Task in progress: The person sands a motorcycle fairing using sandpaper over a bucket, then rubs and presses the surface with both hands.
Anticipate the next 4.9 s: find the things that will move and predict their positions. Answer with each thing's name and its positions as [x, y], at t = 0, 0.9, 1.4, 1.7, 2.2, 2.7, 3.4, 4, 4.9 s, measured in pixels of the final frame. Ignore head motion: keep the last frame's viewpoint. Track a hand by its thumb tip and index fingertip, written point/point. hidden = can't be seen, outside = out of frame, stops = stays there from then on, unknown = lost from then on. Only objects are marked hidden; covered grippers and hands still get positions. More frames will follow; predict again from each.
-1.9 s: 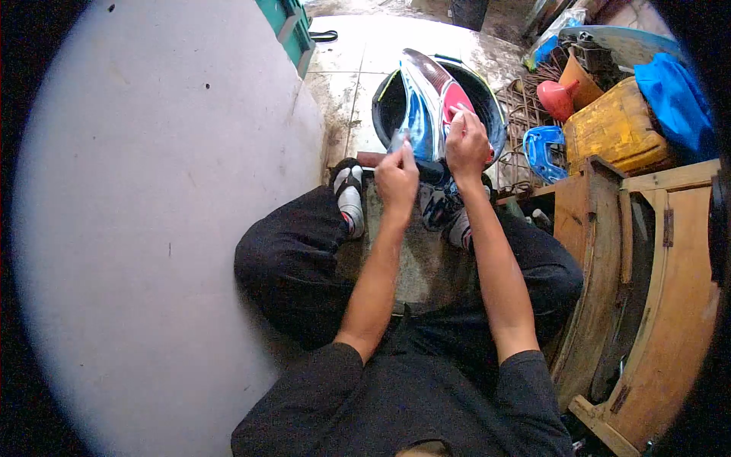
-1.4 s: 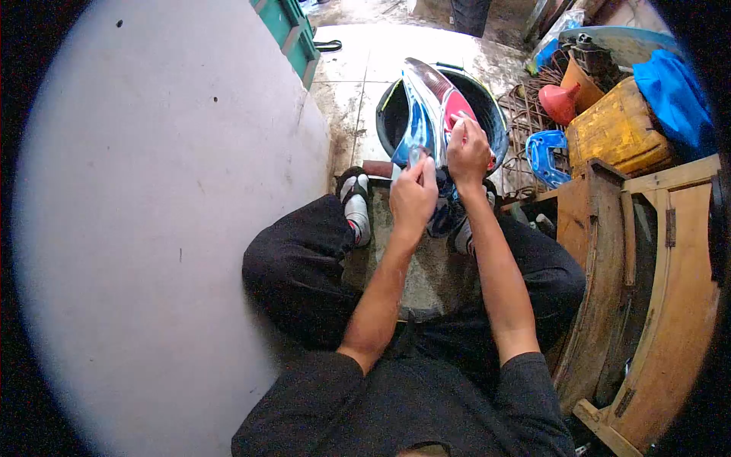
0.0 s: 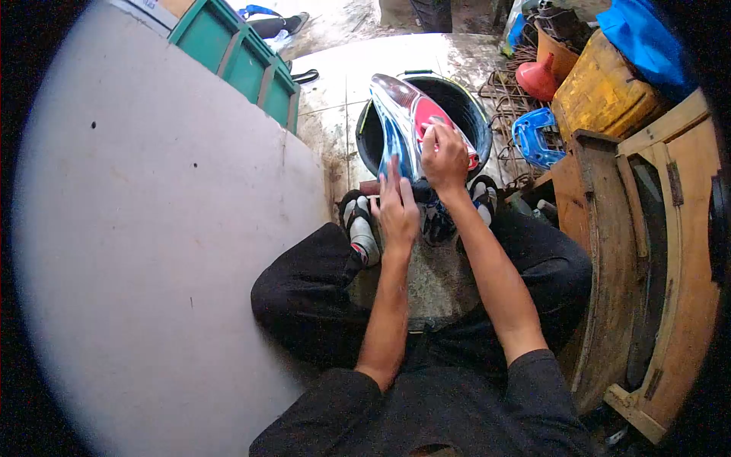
folded piece of brown sandpaper: [392, 167] [381, 139] [382, 146] [383, 138] [381, 130] [378, 141] [378, 156] [386, 161] [395, 168]
left hand: [404, 180]/[393, 157] [392, 151]/[381, 135] [393, 159]/[381, 140] [391, 148]/[378, 134] [390, 141]/[378, 129] [385, 153]/[376, 140] [386, 167]/[374, 150] [395, 175]/[384, 154] [400, 182]/[386, 160]

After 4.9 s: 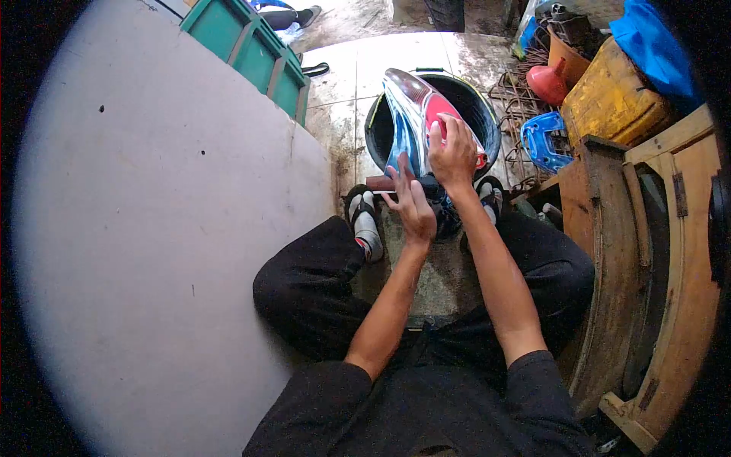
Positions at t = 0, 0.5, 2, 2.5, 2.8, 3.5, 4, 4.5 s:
folded piece of brown sandpaper: [403, 163] [390, 157] hidden [382, 123] [409, 120] [393, 156] [397, 148] [394, 142]
left hand: [408, 178]/[395, 155] [395, 169]/[389, 148] [405, 132]/[412, 138] [376, 118]/[383, 115] [418, 134]/[415, 124] [404, 169]/[394, 152] [403, 165]/[392, 145] [401, 156]/[389, 136]

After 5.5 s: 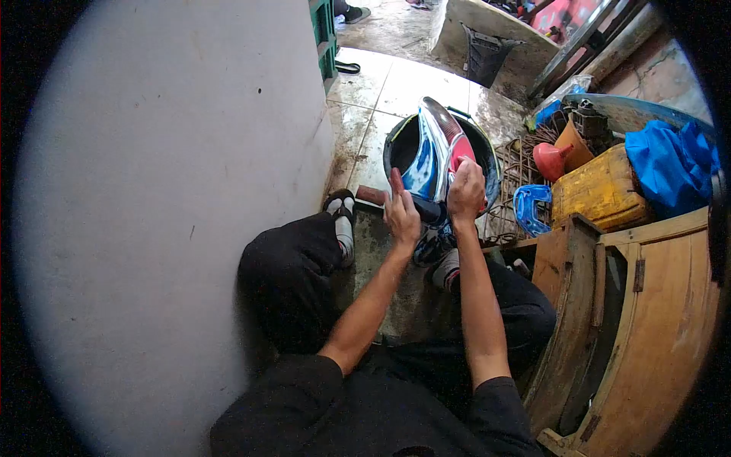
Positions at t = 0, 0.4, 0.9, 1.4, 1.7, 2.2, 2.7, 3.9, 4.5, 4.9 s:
folded piece of brown sandpaper: [396, 179] [394, 180] [404, 175] [429, 175] [416, 170] [431, 176] [420, 172] [419, 166] [428, 180] [422, 180]
left hand: [407, 190]/[398, 169] [403, 192]/[393, 172] [413, 186]/[408, 165] [435, 190]/[428, 169] [427, 181]/[417, 160] [442, 194]/[429, 170] [433, 185]/[417, 166] [432, 179]/[417, 159] [452, 193]/[429, 169] [453, 196]/[426, 178]

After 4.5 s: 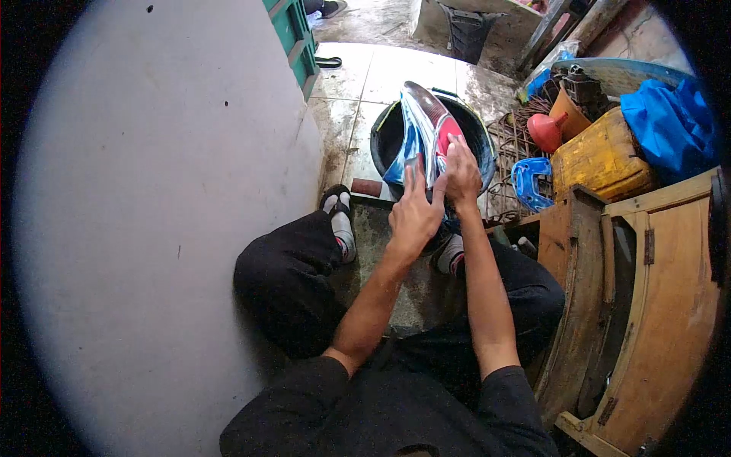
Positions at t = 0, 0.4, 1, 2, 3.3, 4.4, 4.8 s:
left hand: [441, 177]/[415, 155] [442, 180]/[414, 164] [437, 171]/[409, 158] [436, 174]/[415, 154] [437, 194]/[409, 160] [415, 181]/[415, 173] [409, 185]/[412, 176]

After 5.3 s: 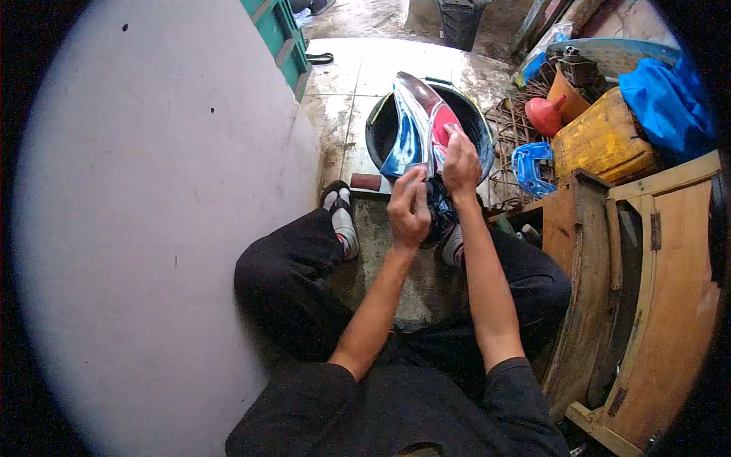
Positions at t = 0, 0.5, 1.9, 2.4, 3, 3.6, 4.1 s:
folded piece of brown sandpaper: [419, 170] [399, 165] [427, 165] [418, 167] [385, 160] [384, 162] [403, 164]
left hand: [420, 183]/[423, 173] [401, 174]/[402, 165] [429, 186]/[424, 161] [426, 186]/[417, 160] [399, 169]/[391, 150] [393, 172]/[385, 154] [409, 176]/[401, 155]

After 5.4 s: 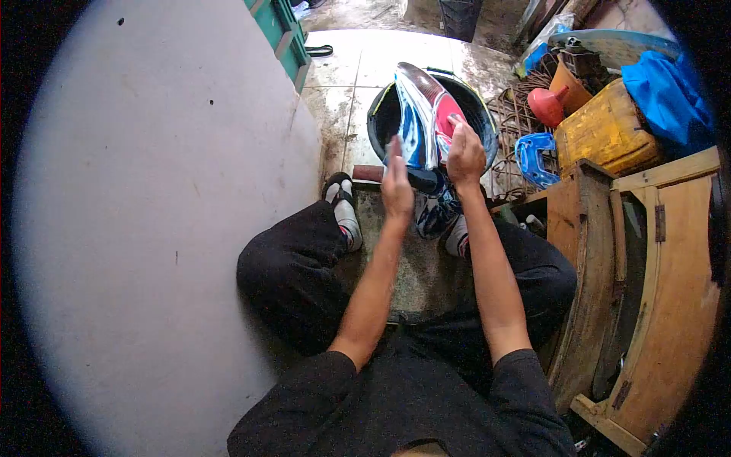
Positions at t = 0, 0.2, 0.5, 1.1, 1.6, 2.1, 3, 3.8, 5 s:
folded piece of brown sandpaper: [395, 146] [428, 152] [413, 148] [407, 135] [407, 108] [404, 104] [410, 114] [417, 123] [404, 123]
left hand: [402, 156]/[404, 138] [418, 165]/[419, 145] [410, 160]/[407, 140] [413, 144]/[406, 134] [412, 116]/[404, 111] [410, 109]/[405, 96] [416, 122]/[408, 108] [414, 130]/[412, 114] [407, 130]/[399, 119]

